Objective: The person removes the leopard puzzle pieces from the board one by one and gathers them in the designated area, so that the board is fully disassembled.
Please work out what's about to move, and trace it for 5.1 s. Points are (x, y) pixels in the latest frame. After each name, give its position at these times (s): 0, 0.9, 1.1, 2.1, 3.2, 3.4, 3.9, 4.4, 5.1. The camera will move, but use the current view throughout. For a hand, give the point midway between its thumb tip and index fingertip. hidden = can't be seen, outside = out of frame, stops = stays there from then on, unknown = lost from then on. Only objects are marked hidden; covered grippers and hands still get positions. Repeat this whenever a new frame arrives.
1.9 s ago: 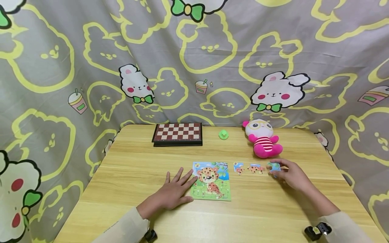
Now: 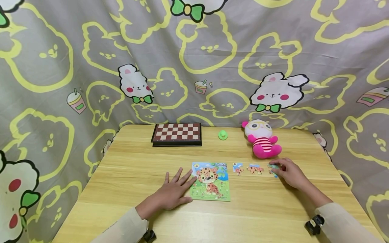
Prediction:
right hand: (272, 168) (273, 166) (272, 166) (241, 171) (207, 175) (203, 178) (200, 179) (200, 182) (201, 179)

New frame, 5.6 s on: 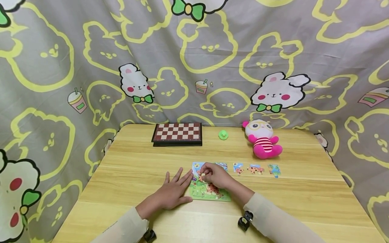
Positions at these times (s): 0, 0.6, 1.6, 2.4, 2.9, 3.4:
puzzle piece with leopard cheek and purple flower: (198, 179) (198, 178) (206, 179) (230, 181) (238, 183) (239, 183)
right hand: (202, 177) (201, 176) (210, 177) (232, 178) (241, 180) (243, 182)

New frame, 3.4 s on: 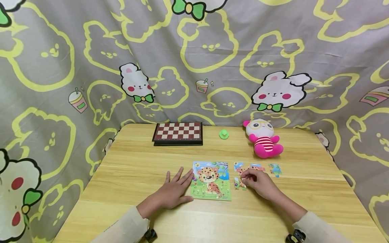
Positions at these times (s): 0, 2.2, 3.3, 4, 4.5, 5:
right hand: (243, 181) (232, 179) (212, 183) (211, 181) (210, 179) (211, 174)

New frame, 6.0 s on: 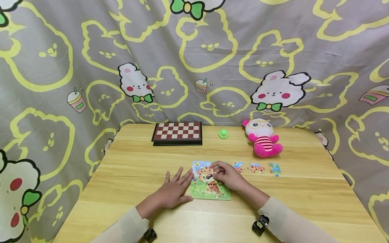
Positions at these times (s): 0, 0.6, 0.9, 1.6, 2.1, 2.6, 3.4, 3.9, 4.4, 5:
puzzle piece with leopard nose: (210, 178) (214, 178) (222, 180) (240, 184) (252, 184) (263, 185) (255, 185) (257, 186) (261, 185) (261, 182)
right hand: (211, 173) (216, 172) (223, 173) (241, 177) (254, 176) (265, 180) (258, 180) (259, 179) (263, 180) (250, 183)

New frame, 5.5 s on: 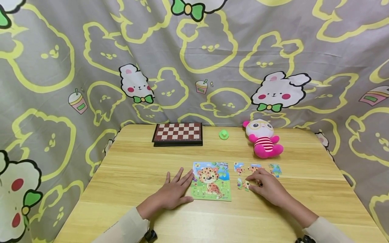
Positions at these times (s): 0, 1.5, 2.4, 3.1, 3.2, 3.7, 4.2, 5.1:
puzzle piece with blue pond and grass: (224, 180) (224, 180) (224, 179) (224, 179) (224, 179) (224, 179) (223, 179) (241, 171)
right hand: (248, 184) (223, 180) (224, 180) (224, 179) (224, 179) (224, 179) (224, 179) (245, 169)

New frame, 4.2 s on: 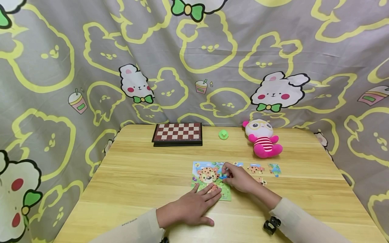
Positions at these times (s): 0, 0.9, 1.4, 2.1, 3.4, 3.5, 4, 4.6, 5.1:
puzzle piece with blue pond and grass: (223, 178) (240, 170) (257, 176) (275, 181) (277, 186) stops
right hand: (224, 178) (244, 169) (260, 174) (279, 182) (283, 186) (282, 186) (283, 184) (278, 178) (263, 177)

